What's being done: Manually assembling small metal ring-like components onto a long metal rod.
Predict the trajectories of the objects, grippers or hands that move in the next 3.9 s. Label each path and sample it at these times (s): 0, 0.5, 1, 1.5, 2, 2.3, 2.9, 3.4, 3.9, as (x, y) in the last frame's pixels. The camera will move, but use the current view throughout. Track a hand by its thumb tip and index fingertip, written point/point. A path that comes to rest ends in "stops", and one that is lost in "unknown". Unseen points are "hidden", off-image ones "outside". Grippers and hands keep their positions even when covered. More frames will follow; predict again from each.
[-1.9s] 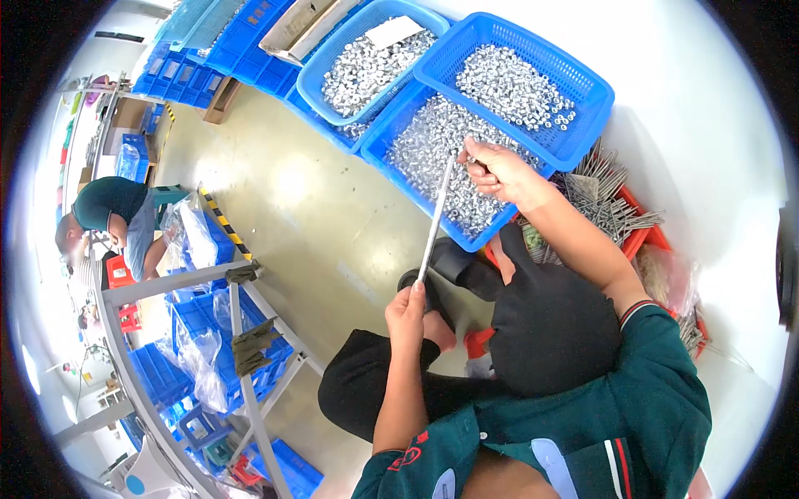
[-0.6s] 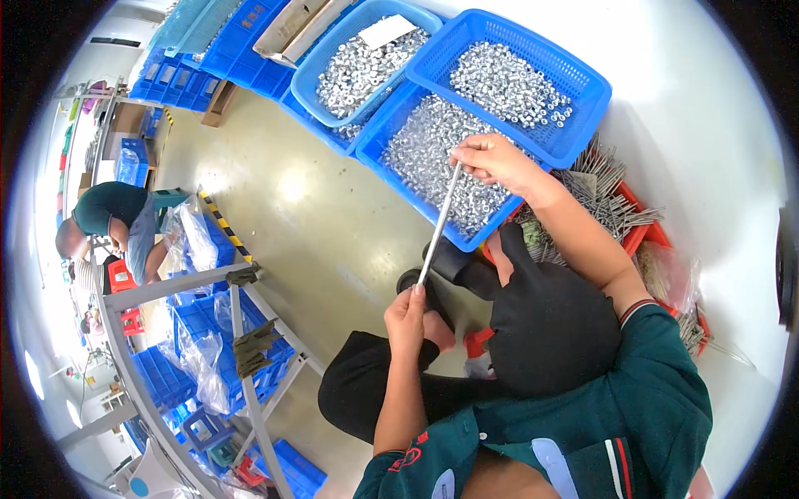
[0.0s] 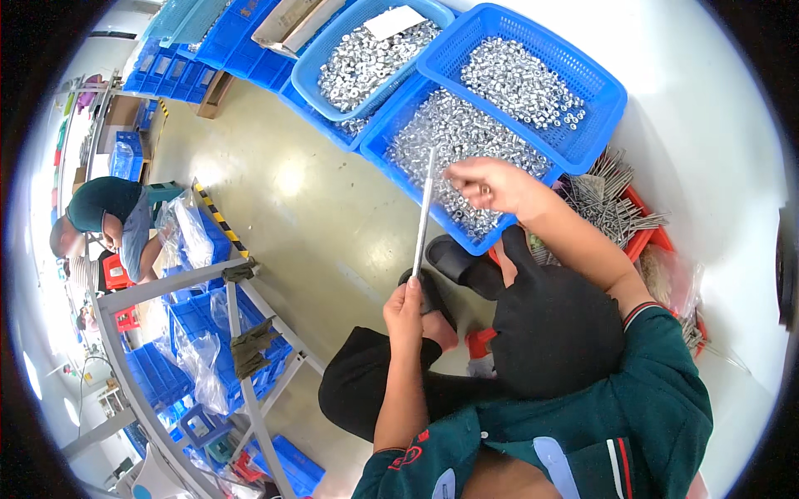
long metal rod: (423, 216) (422, 218) (443, 223) (437, 221) (426, 217) (437, 220) (445, 222) (437, 219) (420, 217)
handful of small metal rings: (482, 188) (472, 174) (474, 164) (467, 166) (463, 173) (462, 151) hidden hidden hidden
right hand: (452, 167)/(449, 177) (463, 158)/(453, 159) (466, 139)/(458, 155) (451, 149)/(445, 164) (461, 175)/(446, 162) (467, 145)/(450, 141) (463, 149)/(446, 133) (456, 146)/(451, 155) (456, 176)/(445, 150)

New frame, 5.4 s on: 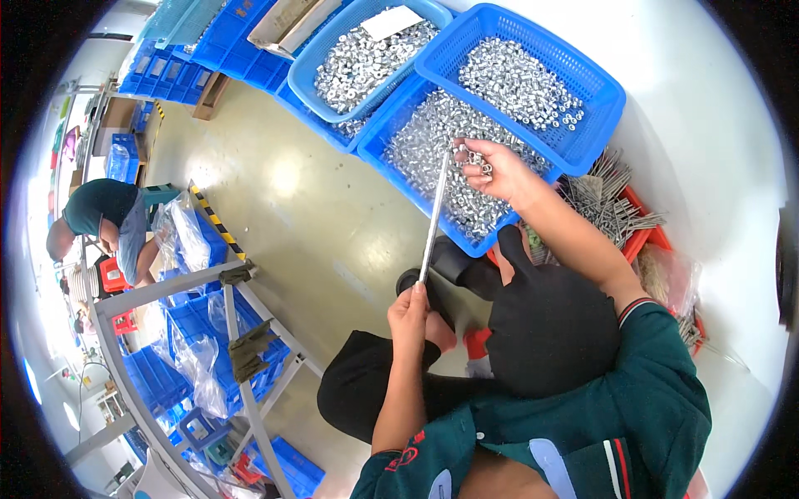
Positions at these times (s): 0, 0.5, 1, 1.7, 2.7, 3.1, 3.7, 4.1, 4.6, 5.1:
handful of small metal rings: (477, 162) (478, 164) (484, 172) (479, 168) (481, 173) (475, 182) (485, 171) (488, 166) (483, 178) (479, 188)
right hand: (469, 143)/(457, 144) (467, 148)/(453, 148) (463, 153)/(455, 156) (468, 155)/(455, 155) (460, 146)/(450, 157) (456, 154)/(442, 163) (469, 144)/(463, 155) (472, 142)/(462, 150) (455, 173)/(451, 176) (442, 234)/(427, 235)

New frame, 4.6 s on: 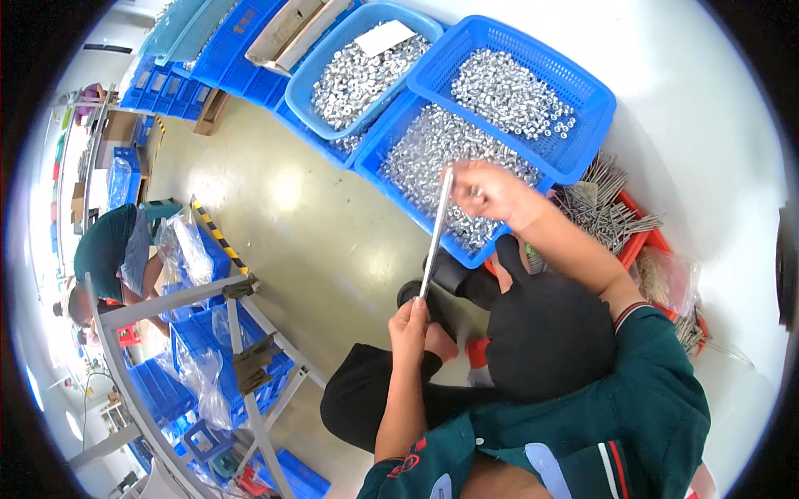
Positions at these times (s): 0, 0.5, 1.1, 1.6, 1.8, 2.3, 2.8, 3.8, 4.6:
long metal rod: (437, 235) (419, 223) (442, 181) (420, 229) (431, 223) (443, 234) (439, 235) (426, 229) (436, 233)
handful of small metal rings: (476, 191) (472, 201) (468, 214) (470, 183) (471, 190) (482, 184) (482, 178) (477, 179) (473, 188)
left hand: (418, 298)/(427, 314) (407, 285)/(418, 307) (408, 267)/(427, 291) (403, 298)/(421, 320) (416, 288)/(428, 309) (423, 297)/(434, 310) (420, 295)/(429, 302) (414, 293)/(424, 312) (417, 295)/(431, 307)
right hand: (449, 187)/(445, 191) (438, 247)/(424, 249) (447, 191)/(423, 194) (463, 158)/(451, 167) (460, 171)/(447, 173) (464, 157)/(453, 164) (450, 172)/(452, 176) (462, 158)/(445, 161) (441, 180)/(441, 178)

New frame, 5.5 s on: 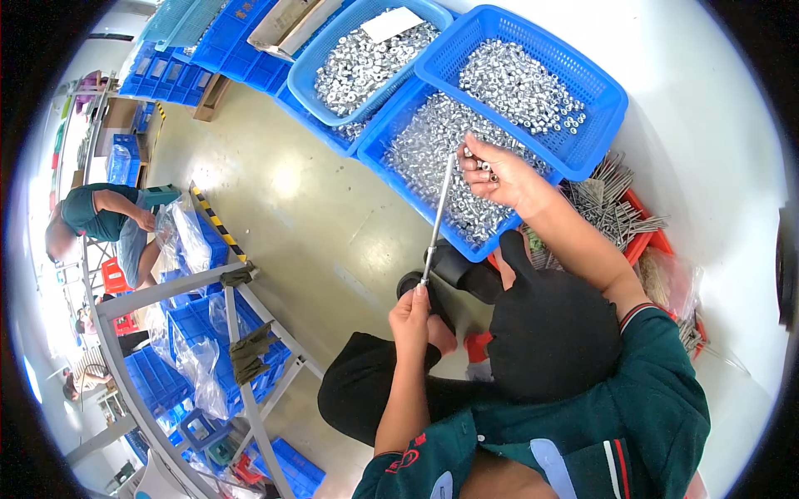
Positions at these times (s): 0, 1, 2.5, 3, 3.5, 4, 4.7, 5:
handful of small metal rings: (484, 171) (476, 173) (489, 176) (477, 190) (482, 167) (474, 174) (484, 174) (479, 178)
right hand: (469, 140)/(462, 157) (447, 147)/(445, 156) (462, 158)/(464, 159) (452, 178)/(442, 181) (471, 135)/(462, 156) (449, 152)/(451, 161) (458, 154)/(452, 161) (427, 205)/(425, 206)

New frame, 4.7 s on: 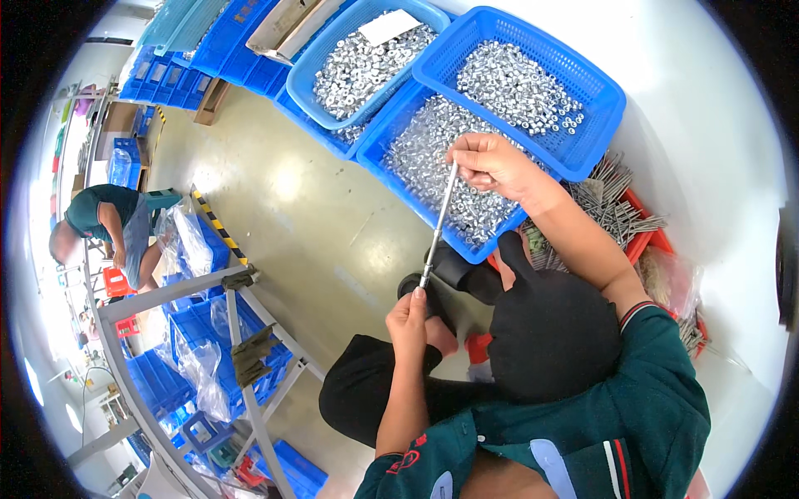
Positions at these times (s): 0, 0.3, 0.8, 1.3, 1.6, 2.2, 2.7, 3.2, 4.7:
long metal rod: (438, 226) (427, 220) (417, 220) (439, 222) (439, 223) (428, 218) (427, 221) (442, 223) (423, 221)
left hand: (417, 289)/(423, 309) (413, 284)/(425, 301) (407, 283)/(418, 306) (418, 286)/(428, 304) (419, 288)/(430, 302) (415, 283)/(425, 305) (412, 286)/(422, 309) (421, 288)/(432, 296) (411, 286)/(421, 307)
right hand: (456, 156)/(451, 163) (426, 207)/(423, 209) (460, 166)/(448, 168) (467, 141)/(456, 153) (459, 148)/(449, 161) (433, 211)/(423, 227) (462, 153)/(454, 165) (467, 141)/(457, 151) (462, 168)/(452, 167)

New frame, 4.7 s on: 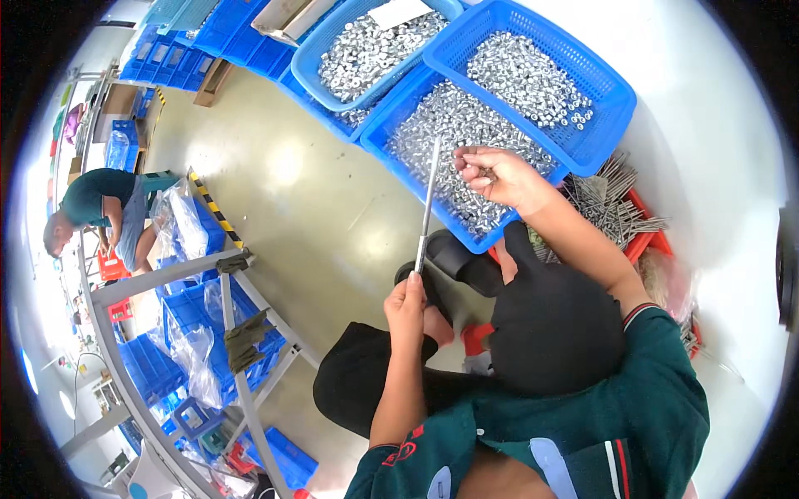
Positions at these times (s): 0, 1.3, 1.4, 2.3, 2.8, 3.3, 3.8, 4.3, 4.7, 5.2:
long metal rod: (427, 207) (442, 216) (435, 209) (431, 207) (449, 214) (447, 217) (430, 206) (430, 208) (446, 213) (444, 216)
handful of small metal rings: (483, 173) (487, 169) (471, 196) (478, 169) (488, 158) (490, 157) (481, 161) (471, 165) (490, 156) (490, 167)
right hand: (469, 155)/(459, 154) (462, 143)/(449, 162) (445, 176)/(434, 197) (470, 155)/(461, 152) (478, 130)/(474, 145) (461, 151)/(467, 154) (434, 214)/(426, 222) (466, 149)/(450, 153) (478, 133)/(471, 144) (464, 142)/(460, 161)

